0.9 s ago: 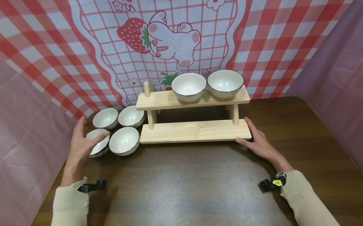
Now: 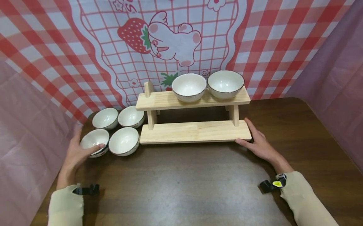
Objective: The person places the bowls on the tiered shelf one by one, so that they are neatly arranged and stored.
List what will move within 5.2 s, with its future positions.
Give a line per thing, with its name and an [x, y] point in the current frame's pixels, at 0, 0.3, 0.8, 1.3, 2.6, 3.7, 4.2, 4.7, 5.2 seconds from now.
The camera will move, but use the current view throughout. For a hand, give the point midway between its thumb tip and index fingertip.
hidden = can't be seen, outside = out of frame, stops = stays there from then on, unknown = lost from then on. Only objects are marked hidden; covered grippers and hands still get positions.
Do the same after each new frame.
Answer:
white bowl with dark floral pattern: [95, 143] [95, 143] [96, 142] [95, 142] [91, 137] [103, 122] [108, 115] [117, 107] [130, 101]
left hand: [97, 134] [98, 139] [99, 141] [98, 142] [96, 136] [104, 121] [110, 114] [120, 105] [132, 99]

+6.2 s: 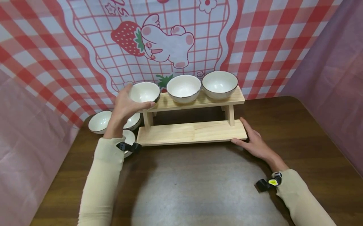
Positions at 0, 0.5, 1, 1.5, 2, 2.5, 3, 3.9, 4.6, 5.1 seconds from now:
white bowl with brown rim: [126, 139] [126, 139] [126, 139] [126, 139] [126, 139] [126, 139] [126, 139] [126, 139] [118, 143] [119, 143]
left hand: [146, 93] [153, 92] [154, 91] [149, 87] [141, 88] [122, 98] [114, 113] [119, 132] [123, 141] [124, 142]

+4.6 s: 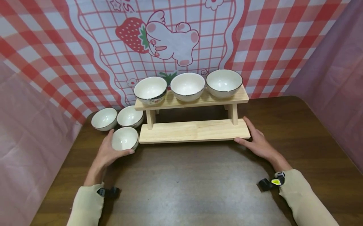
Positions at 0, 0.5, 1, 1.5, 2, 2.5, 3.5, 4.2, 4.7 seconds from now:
white bowl with brown rim: [125, 140] [125, 140] [125, 140] [122, 139] [122, 138] [134, 135] [166, 131] [190, 130] [206, 129]
left hand: [126, 139] [127, 139] [125, 140] [123, 139] [123, 137] [135, 134] [167, 130] [190, 128] [205, 127]

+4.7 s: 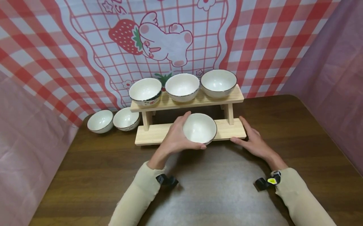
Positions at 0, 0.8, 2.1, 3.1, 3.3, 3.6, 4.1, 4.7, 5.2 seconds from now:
white bowl with brown rim: [200, 129] [219, 126] [226, 123] [224, 123] stops
left hand: [200, 128] [219, 124] [225, 121] [208, 124] [199, 128] [178, 136] [135, 134] [99, 123] [91, 118]

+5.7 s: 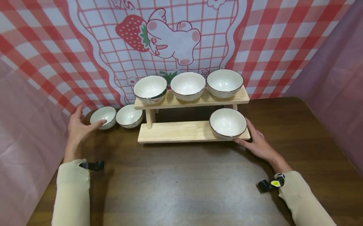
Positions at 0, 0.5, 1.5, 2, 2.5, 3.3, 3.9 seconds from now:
pale bluish-white bowl with dark rim: [103, 118] [103, 118] [105, 117] [105, 116] [105, 117] [98, 119] [96, 125]
left hand: [98, 111] [105, 113] [111, 114] [110, 115] [110, 115] [103, 116] [98, 123]

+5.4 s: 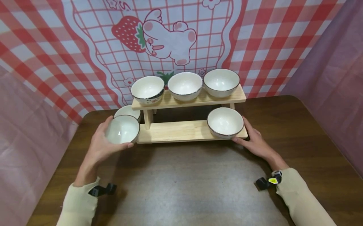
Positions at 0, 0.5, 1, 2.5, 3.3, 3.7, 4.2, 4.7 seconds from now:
pale bluish-white bowl with dark rim: [123, 131] [141, 130] [157, 128] [187, 124] stops
left hand: [126, 129] [143, 128] [159, 127] [188, 122] [190, 122] [190, 122] [179, 121] [165, 127]

